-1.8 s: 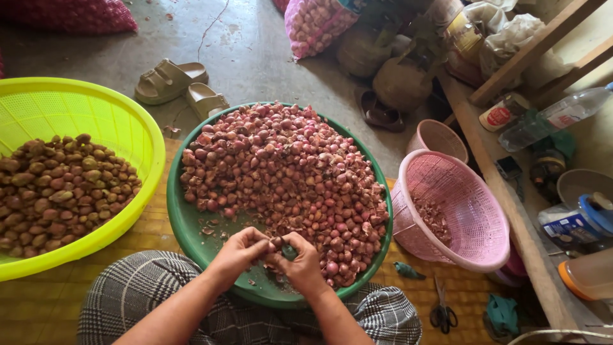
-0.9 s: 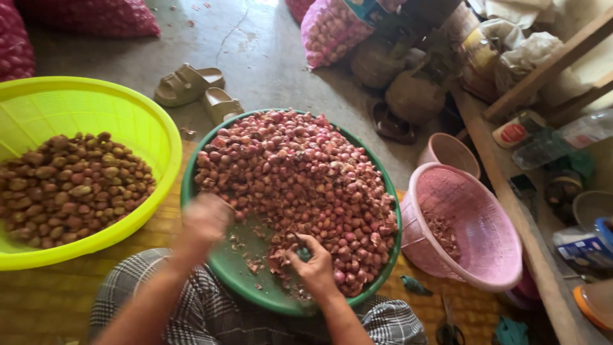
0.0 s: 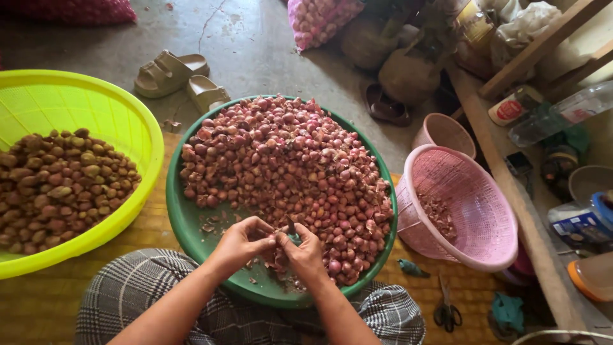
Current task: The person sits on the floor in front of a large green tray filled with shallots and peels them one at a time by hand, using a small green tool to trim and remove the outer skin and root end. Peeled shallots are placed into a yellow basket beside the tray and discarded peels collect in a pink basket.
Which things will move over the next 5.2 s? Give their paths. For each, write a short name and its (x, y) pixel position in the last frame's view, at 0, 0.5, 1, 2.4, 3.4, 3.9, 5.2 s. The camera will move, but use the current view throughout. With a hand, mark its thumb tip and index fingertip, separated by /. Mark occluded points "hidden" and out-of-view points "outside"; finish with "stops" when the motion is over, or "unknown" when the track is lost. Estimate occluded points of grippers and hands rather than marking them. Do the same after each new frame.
small green peeling knife: (293, 236) (286, 239) (290, 237) (288, 238) (305, 181) (299, 211) (289, 228)
shallot: (277, 234) (274, 230) (283, 223) (281, 229) hidden hidden hidden
left hand: (274, 241)/(272, 235) (272, 235)/(269, 228) (278, 230)/(279, 224) (275, 230)/(275, 223) (273, 222)/(272, 223) (278, 216)/(282, 210) (270, 217)/(274, 214)
right hand: (279, 233)/(277, 232) (281, 236)/(277, 227) (293, 227)/(291, 217) (292, 236)/(284, 227) (295, 184)/(304, 166) (286, 214)/(293, 201) (287, 232)/(282, 218)

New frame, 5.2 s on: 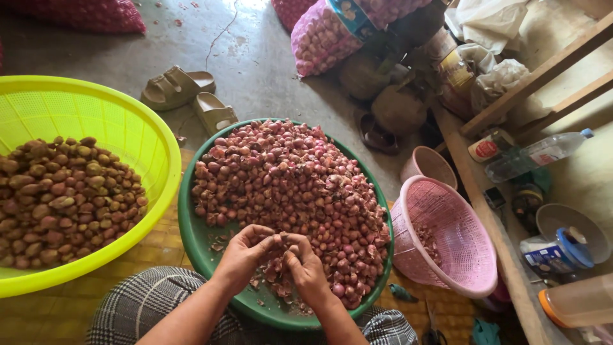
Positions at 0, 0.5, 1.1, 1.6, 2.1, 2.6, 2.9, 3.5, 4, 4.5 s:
small green peeling knife: (290, 249) (291, 249) (295, 252) (306, 245) (321, 237) (294, 253) (300, 251) (293, 250) (303, 249) (297, 250)
left hand: (271, 237)/(274, 234) (274, 239)/(274, 234) (275, 239)/(277, 229) (281, 246)/(282, 235) (276, 241)/(281, 237) (277, 240)/(278, 238) (277, 238)/(280, 236) (280, 246)/(285, 244) (276, 242)/(282, 234) (279, 246)/(282, 239)
right hand: (288, 254)/(283, 239) (290, 251)/(281, 238) (299, 245)/(291, 233) (294, 245)/(302, 223) (303, 234)/(309, 223) (296, 251)/(287, 240) (302, 246)/(293, 236) (295, 254)/(290, 240) (306, 253)/(297, 237) (300, 250)/(292, 235)

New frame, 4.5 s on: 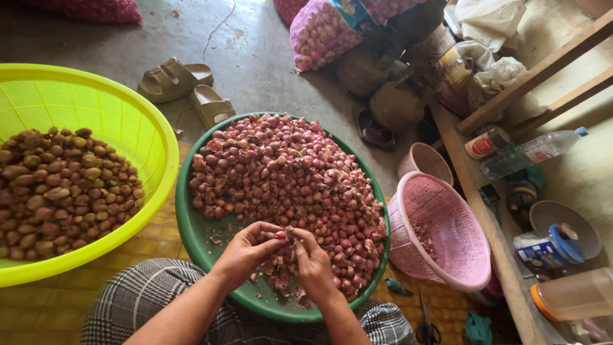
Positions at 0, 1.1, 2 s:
left hand: (276, 239)/(279, 233) (252, 221)/(247, 218) (272, 237)/(270, 235)
right hand: (297, 244)/(289, 229) (284, 246)/(287, 235) (284, 246)/(279, 238)

